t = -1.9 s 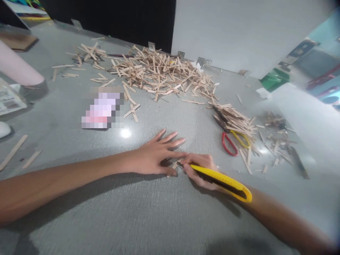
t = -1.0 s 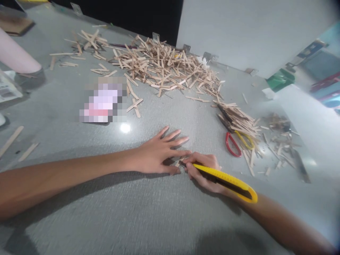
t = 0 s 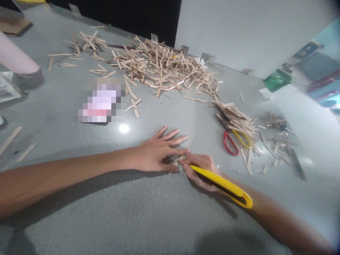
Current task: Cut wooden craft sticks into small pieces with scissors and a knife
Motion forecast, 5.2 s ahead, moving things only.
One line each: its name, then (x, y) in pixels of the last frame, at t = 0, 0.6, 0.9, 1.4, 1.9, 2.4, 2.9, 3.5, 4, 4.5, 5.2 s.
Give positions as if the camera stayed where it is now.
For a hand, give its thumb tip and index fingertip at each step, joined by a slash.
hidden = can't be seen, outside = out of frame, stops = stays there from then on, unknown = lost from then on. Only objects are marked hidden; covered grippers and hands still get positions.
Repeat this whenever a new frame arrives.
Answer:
yellow utility knife: (219, 183) (220, 178) (219, 175) (218, 175) (220, 180) (223, 171) (223, 171) (220, 173) stops
wooden craft stick: (176, 162) (176, 163) (176, 162) (176, 163) (178, 162) (180, 151) (178, 156) (175, 161) stops
left hand: (178, 171)/(189, 153) (178, 172)/(190, 153) (178, 172)/(190, 154) (177, 172)/(190, 156) (178, 169)/(189, 152) (175, 154)/(173, 156) (177, 165)/(187, 152) (176, 171)/(186, 153) (176, 171)/(188, 153) (177, 171)/(190, 154) (176, 169)/(188, 158)
right hand: (185, 166)/(186, 172) (186, 164)/(191, 172) (186, 162)/(189, 171) (184, 163)/(188, 171) (187, 164)/(191, 173) (192, 151)/(192, 159) (190, 153)/(192, 163) (186, 158)/(188, 164) (186, 159)/(187, 164) (186, 161)/(185, 164) (185, 161)/(190, 167)

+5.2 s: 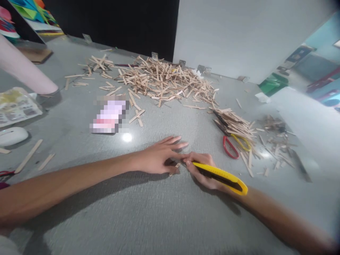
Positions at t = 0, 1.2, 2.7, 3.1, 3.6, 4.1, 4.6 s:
wooden craft stick: (177, 166) (178, 165) (178, 166) (181, 165) (179, 163) (180, 157) (182, 159)
left hand: (179, 173)/(190, 162) (179, 174)/(191, 160) (178, 172)/(191, 160) (181, 176)/(190, 151) (184, 171)/(182, 156) (177, 177)/(183, 164) (176, 180)/(184, 165)
right hand: (186, 165)/(192, 171) (187, 163)/(190, 170) (187, 164)/(189, 170) (189, 160)/(192, 167) (190, 158)/(190, 163) (190, 155)/(191, 161) (188, 157)/(188, 161)

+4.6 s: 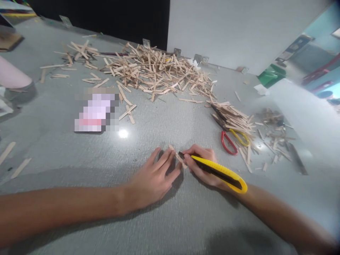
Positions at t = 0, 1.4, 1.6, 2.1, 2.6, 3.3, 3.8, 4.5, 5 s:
yellow utility knife: (217, 171) (216, 175) (217, 174) (218, 182) (215, 172) (214, 178) (216, 175) (217, 174) (221, 179)
left hand: (173, 180)/(180, 164) (173, 181)/(185, 165) (173, 180)/(185, 165) (173, 182)/(186, 166) (172, 183)/(183, 168) (173, 182)/(182, 173) (171, 182)/(187, 170) (172, 182)/(188, 170) (169, 174)/(181, 166)
right hand: (185, 156)/(184, 161) (184, 159)/(187, 164) (185, 158)/(189, 166) (188, 160)/(189, 166) (184, 158)/(184, 162) (183, 161)/(185, 164) (184, 160)/(188, 165) (186, 161)/(190, 167) (195, 153)/(190, 154)

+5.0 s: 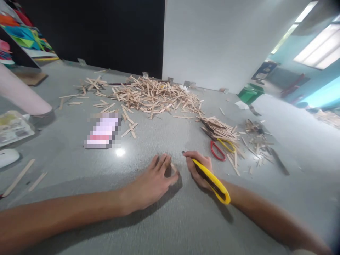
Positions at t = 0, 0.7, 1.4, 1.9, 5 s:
yellow utility knife: (210, 179) (205, 171) (202, 171) (204, 171) (191, 157)
wooden craft stick: (173, 166) (170, 157) (170, 174) (178, 164) (166, 148)
left hand: (167, 182)/(177, 174) (165, 162)/(166, 166) (160, 170)/(163, 175) (178, 175)/(180, 172) (161, 166)/(152, 180)
right hand: (187, 160)/(183, 161) (183, 159)/(180, 159) (187, 157)/(186, 154) (189, 156)/(188, 152) (193, 153)/(190, 144)

